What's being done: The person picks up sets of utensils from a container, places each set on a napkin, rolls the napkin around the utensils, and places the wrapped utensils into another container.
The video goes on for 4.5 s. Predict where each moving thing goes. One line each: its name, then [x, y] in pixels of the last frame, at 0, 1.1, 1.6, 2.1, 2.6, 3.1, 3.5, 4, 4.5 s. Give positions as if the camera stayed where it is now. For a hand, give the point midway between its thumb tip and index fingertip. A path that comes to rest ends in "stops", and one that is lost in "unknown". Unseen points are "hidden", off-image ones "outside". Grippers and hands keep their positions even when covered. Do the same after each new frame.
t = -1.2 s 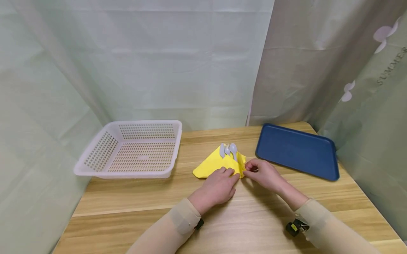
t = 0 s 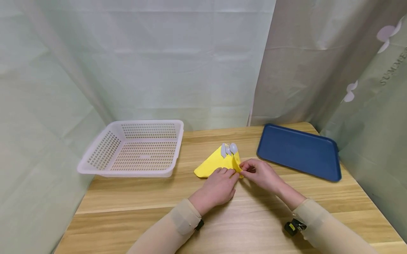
left hand: [230, 182] [230, 183] [227, 182] [225, 184] [223, 180] [223, 183] [226, 184] [224, 183] [215, 179]
right hand: [235, 174] [232, 174] [230, 173] [228, 175] [228, 178] [233, 178] [234, 180] [232, 179] [228, 178]

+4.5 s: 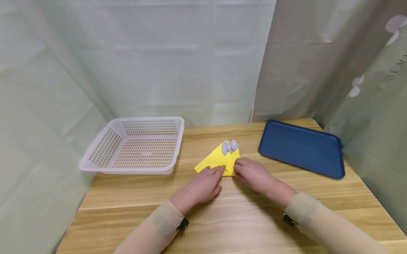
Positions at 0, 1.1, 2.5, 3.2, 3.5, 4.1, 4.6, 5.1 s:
left hand: [217, 177] [219, 178] [226, 180] [225, 179] [225, 179] [217, 174] [201, 165] [197, 165]
right hand: [229, 175] [229, 176] [235, 168] [232, 171] [234, 175] stops

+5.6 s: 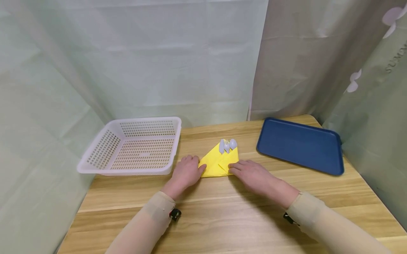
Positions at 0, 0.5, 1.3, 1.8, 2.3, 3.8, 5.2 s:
yellow napkin: [221, 162] [221, 162] [221, 162] [221, 161] [221, 161] [229, 158] [231, 154]
left hand: [194, 165] [198, 164] [198, 174] [199, 165] [201, 171] [217, 167] [223, 165]

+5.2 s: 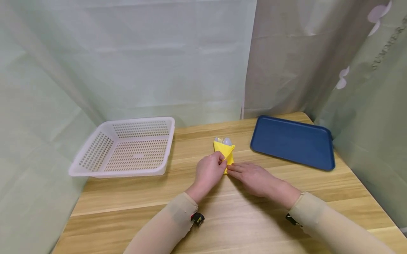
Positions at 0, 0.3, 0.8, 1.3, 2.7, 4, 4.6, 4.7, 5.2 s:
left hand: [217, 164] [219, 163] [220, 163] [221, 165] [224, 176] [219, 177] [219, 177] [219, 177] [214, 169]

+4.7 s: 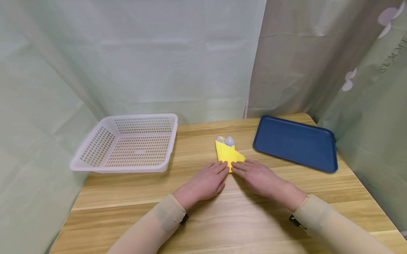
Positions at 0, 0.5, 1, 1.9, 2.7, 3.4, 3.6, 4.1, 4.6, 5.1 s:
plastic knife, fork and spoon set: [226, 141] [226, 141] [226, 141] [226, 141] [227, 141] [228, 139] [230, 138] [228, 137] [227, 134] [224, 129]
left hand: [220, 176] [216, 168] [214, 165] [216, 166] [216, 166] [218, 164] [219, 164] [220, 164] [223, 159] [221, 157]

